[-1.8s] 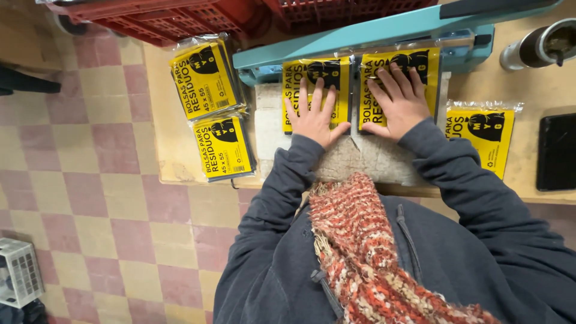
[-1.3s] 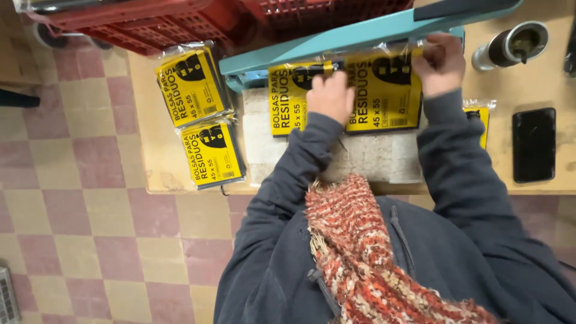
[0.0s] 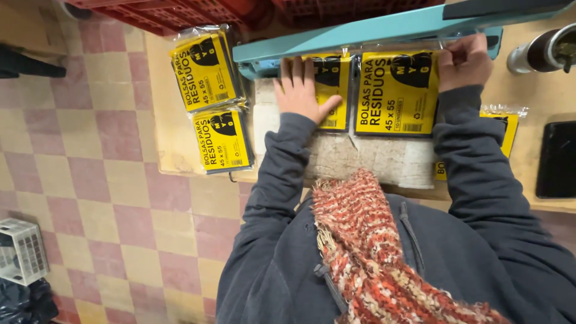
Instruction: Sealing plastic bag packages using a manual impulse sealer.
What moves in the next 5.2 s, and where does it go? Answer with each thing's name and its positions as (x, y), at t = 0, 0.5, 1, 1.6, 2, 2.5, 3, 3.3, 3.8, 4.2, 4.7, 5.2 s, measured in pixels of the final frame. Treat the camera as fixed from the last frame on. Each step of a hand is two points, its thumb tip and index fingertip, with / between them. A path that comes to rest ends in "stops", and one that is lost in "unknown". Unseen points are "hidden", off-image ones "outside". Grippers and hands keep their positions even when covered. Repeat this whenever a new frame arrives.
teal impulse sealer lever: (392, 29) (392, 29) (390, 26) (376, 41) (373, 44) (377, 38) (374, 41) (372, 42) (378, 41) (378, 34) (414, 23) (414, 23)
yellow trash bag package: (398, 93) (397, 93) (406, 95) (406, 95) (406, 95) (406, 95) (406, 95) (406, 95) (406, 95) (406, 95) (420, 85) (452, 80)
yellow trash bag package: (203, 71) (203, 71) (203, 71) (203, 71) (203, 71) (215, 69) (222, 71) (225, 70) (196, 61) (210, 106) (213, 143) (232, 178)
yellow trash bag package: hidden hidden hidden hidden hidden hidden hidden hidden (218, 84) (221, 112) (226, 158) (243, 189)
left hand: (339, 97)/(308, 58) (353, 112)/(323, 71) (394, 137)/(402, 98) (398, 134)/(406, 105) (378, 141)/(378, 114) (192, 69)/(177, 75) (202, 59)/(184, 64) (203, 54)/(194, 50) (198, 87)/(187, 77) (183, 116)/(175, 108) (177, 163)/(169, 161) (202, 199)/(186, 195)
right hand: (448, 51)/(455, 49) (448, 51)/(456, 49) (454, 12)/(467, 13) (425, 34)/(439, 19) (419, 35)/(433, 22) (437, 27)/(458, 14) (443, 28)/(457, 18) (441, 30)/(459, 20) (444, 25)/(462, 15) (432, 22)/(451, 10) (443, 70)/(469, 68) (479, 71)/(493, 60)

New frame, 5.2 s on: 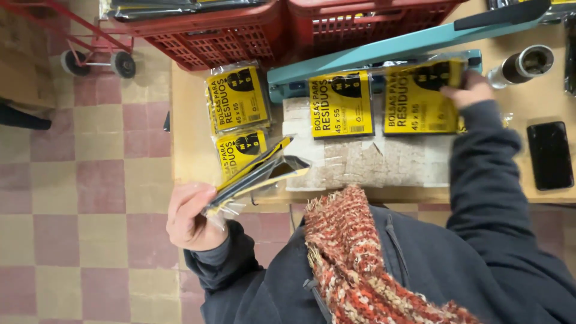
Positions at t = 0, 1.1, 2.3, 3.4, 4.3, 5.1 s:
teal impulse sealer lever: (400, 47) (400, 47) (400, 47) (400, 47) (400, 47) (376, 55)
yellow trash bag package: (341, 104) (470, 110) hidden hidden hidden hidden
yellow trash bag package: (423, 97) (470, 118) (474, 149) stops
yellow trash bag package: (252, 169) (295, 153) (317, 111) (332, 114) (323, 103) (328, 116)
yellow trash bag package: (261, 182) (284, 180) (370, 120) (398, 107) (391, 104) (401, 108)
left hand: (222, 193)/(207, 188) (259, 173)/(244, 170) (295, 93)/(290, 91) (321, 122)/(309, 99) (356, 125)/(338, 86) (377, 140)/(379, 100)
right hand: (443, 89)/(452, 81) (492, 109)/(505, 95) (400, 85)/(399, 84) (440, 68)/(436, 62) (424, 64)/(430, 62) (412, 35)/(427, 30)

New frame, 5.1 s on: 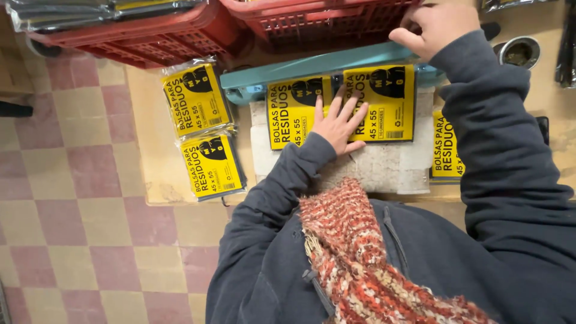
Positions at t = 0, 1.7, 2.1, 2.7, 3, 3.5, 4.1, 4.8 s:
teal impulse sealer lever: (356, 59) hidden (364, 68) (347, 69) (379, 77) stops
yellow trash bag package: (300, 112) (300, 112) (300, 112) (300, 112) (300, 112) (300, 112) (300, 112) (373, 124)
yellow trash bag package: (379, 103) (379, 103) (379, 103) (379, 103) (379, 103) (396, 112) (373, 124) (387, 135)
yellow trash bag package: (195, 99) (210, 111) (206, 114) (146, 154) (263, 227) (322, 190) (327, 185) (321, 194)
yellow trash bag package: hidden hidden hidden (151, 162) (271, 227) (329, 191) (334, 187) (325, 196)
left hand: (363, 145)/(364, 103) (201, 99)/(184, 89) (192, 95)/(184, 91) (111, 168)/(99, 165) (224, 222)/(223, 223) (311, 149)/(315, 145) (331, 144)/(332, 144) (315, 157)/(318, 155)

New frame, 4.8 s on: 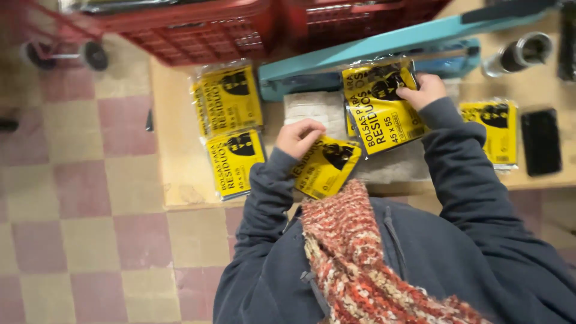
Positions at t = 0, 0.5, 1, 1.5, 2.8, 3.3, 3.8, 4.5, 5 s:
teal impulse sealer lever: (405, 42) (405, 42) (405, 42) (405, 42) (405, 42) (405, 42) (380, 38) (358, 56) (357, 56)
yellow trash bag package: (378, 95) (491, 138) hidden hidden hidden hidden hidden hidden hidden
yellow trash bag package: (387, 112) (486, 151) (457, 127) (461, 138) stops
yellow trash bag package: (326, 166) (347, 158) (351, 150) (332, 129) (310, 104) stops
yellow trash bag package: (329, 169) (346, 163) (351, 156) (339, 130) (391, 98) (389, 98) stops
yellow trash bag package: (228, 99) (228, 99) (228, 99) (228, 99) (228, 99) (228, 99) (228, 99) (228, 99) (211, 98)
left hand: (320, 132)/(322, 130) (325, 138)/(330, 134) (325, 134)/(330, 130) (301, 100)/(296, 88) (337, 131)/(325, 92) (339, 131)/(327, 91) (348, 143)/(342, 103) (187, 102)/(179, 103) (188, 73)/(174, 78)
right hand: (400, 91)/(403, 80) (505, 130)/(504, 119) (485, 107)/(498, 107) (371, 106)/(369, 104) (373, 108)/(380, 79) (368, 103)/(373, 76) (397, 12)/(415, 9) (395, 45)/(408, 38) (400, 44)/(410, 37)

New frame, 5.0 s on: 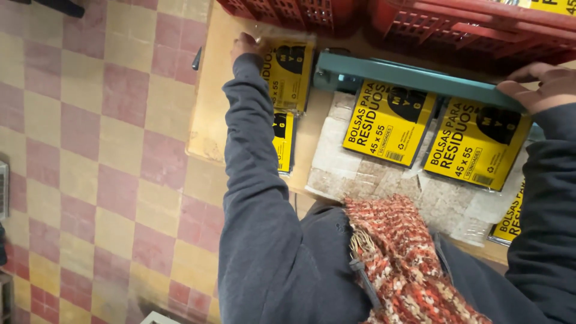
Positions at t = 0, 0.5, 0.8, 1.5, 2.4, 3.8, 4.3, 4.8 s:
teal impulse sealer lever: (455, 84) (455, 82) (463, 73) (517, 62) stops
yellow trash bag package: (477, 143) (477, 143) (477, 143) (477, 143) (444, 110) (540, 191) stops
yellow trash bag package: (282, 74) (285, 72) (286, 66) (279, 42) (375, 130) (392, 139) (381, 107) (381, 102)
yellow trash bag package: hidden hidden hidden (282, 50) (388, 140) (428, 136) (468, 124) (467, 122)
left hand: (268, 42)/(252, 41) (264, 37)/(255, 33) (271, 57)/(259, 45) (264, 37)/(255, 28) (357, 112)/(364, 100) (368, 103)/(372, 100) (361, 74)/(354, 73) (359, 71)/(351, 71)
right hand: (506, 86)/(519, 82) (502, 83)/(517, 82) (513, 71)/(525, 68) outside/(572, 84) (473, 105)/(477, 103) (462, 125)/(463, 122) (505, 104)/(514, 97) (508, 103)/(533, 95)

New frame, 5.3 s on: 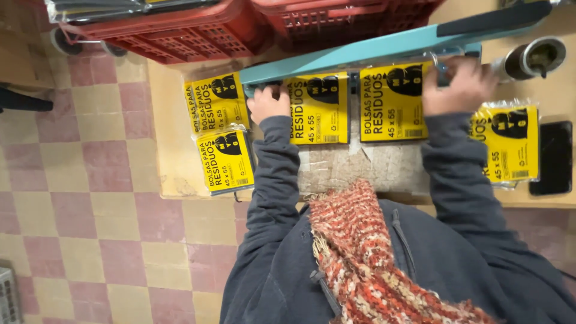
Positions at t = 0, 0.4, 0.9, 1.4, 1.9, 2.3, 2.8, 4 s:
teal impulse sealer lever: (389, 46) (389, 52) (361, 64) (373, 67) (369, 71) (366, 67) (364, 74) (387, 53)
yellow trash bag package: (317, 108) (319, 117) (319, 117) (319, 117) (319, 117) (319, 117) (319, 117) (347, 93)
yellow trash bag package: (396, 102) (396, 114) (396, 114) (396, 114) (396, 114) (396, 114) (396, 114) (358, 95)
pair of yellow trash bag packages: (217, 104) (217, 104) (217, 104) (218, 106) (213, 104) (222, 100) (183, 102) (317, 158)
left hand: (284, 86)/(279, 90) (321, 124)/(305, 111) (225, 113)/(218, 114) (216, 97)/(189, 96) (200, 91)/(190, 87) (211, 86)/(203, 76) (164, 104)/(152, 93) (308, 136)/(313, 107)
right hand: (439, 72)/(450, 66) (418, 34)/(436, 26) (408, 53)/(424, 42) (430, 55)/(442, 48) (426, 57)/(437, 51) (421, 53)/(436, 44) (417, 48)/(425, 43) (379, 78)/(385, 64)

